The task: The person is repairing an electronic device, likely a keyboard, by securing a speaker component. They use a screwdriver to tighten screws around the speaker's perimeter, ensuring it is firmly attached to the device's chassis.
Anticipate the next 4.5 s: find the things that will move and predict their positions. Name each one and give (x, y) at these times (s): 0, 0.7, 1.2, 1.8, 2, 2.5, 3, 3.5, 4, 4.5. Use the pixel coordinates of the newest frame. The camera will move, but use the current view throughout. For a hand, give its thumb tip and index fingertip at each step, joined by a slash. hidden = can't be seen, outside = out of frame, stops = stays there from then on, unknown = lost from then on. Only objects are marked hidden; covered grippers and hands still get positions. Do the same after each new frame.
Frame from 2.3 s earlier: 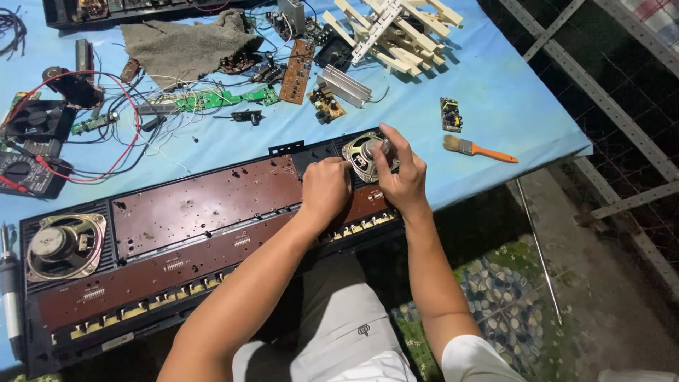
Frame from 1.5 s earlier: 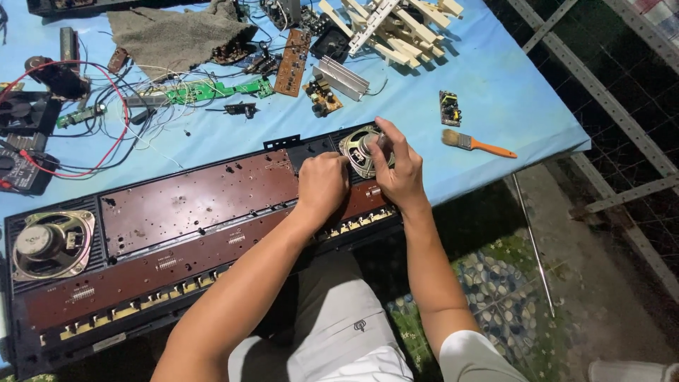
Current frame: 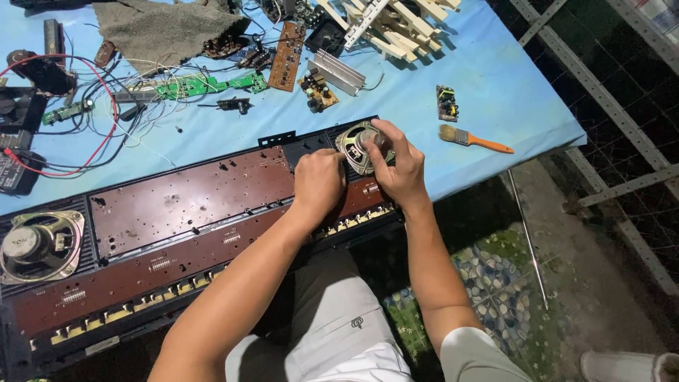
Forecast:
right hand: (365, 143)/(373, 119) (370, 139)/(374, 114) (364, 143)/(376, 114) (367, 147)/(364, 117) (368, 149)/(365, 121) (366, 141)/(359, 123) (362, 147)/(360, 121) (362, 151)/(363, 121) (363, 149)/(358, 110) (364, 153)/(364, 118)

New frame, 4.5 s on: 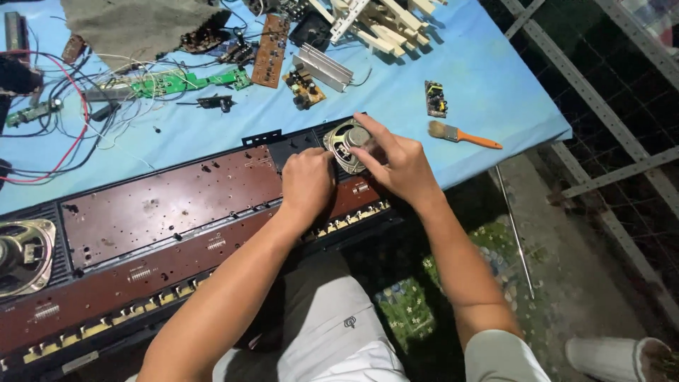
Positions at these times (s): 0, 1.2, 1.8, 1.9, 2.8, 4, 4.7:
small silver screwdriver: (370, 143) (360, 140) (368, 140) (366, 141) (372, 121) (337, 104) (330, 98)
left hand: (324, 164)/(331, 164) (324, 163)/(333, 161) (322, 162)/(331, 160) (323, 163)/(331, 161) (325, 164)/(332, 157) (330, 155)/(306, 148) (328, 153)/(309, 159)
right hand: (355, 150)/(355, 114) (346, 148)/(338, 109) (354, 148)/(350, 117) (351, 147)/(346, 119) (357, 123)/(362, 91) (325, 106)/(323, 76) (321, 101)/(316, 62)

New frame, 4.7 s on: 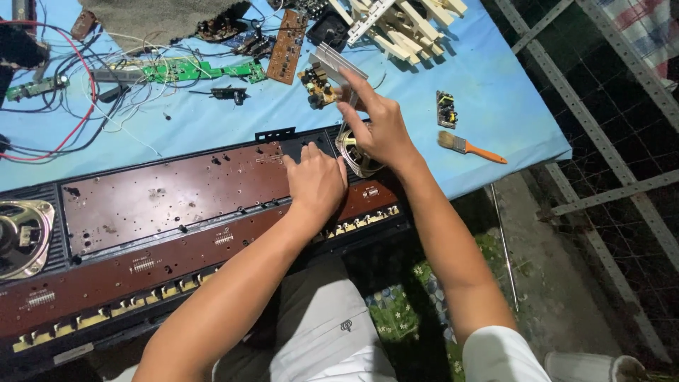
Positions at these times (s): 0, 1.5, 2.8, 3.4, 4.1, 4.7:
small silver screwdriver: (351, 104) (384, 102) (385, 97) stops
right hand: (341, 106)/(341, 66) (388, 86)/(386, 61) (389, 83)/(389, 60) (375, 84)/(381, 58) (379, 85)/(386, 66) (378, 82)/(383, 61)

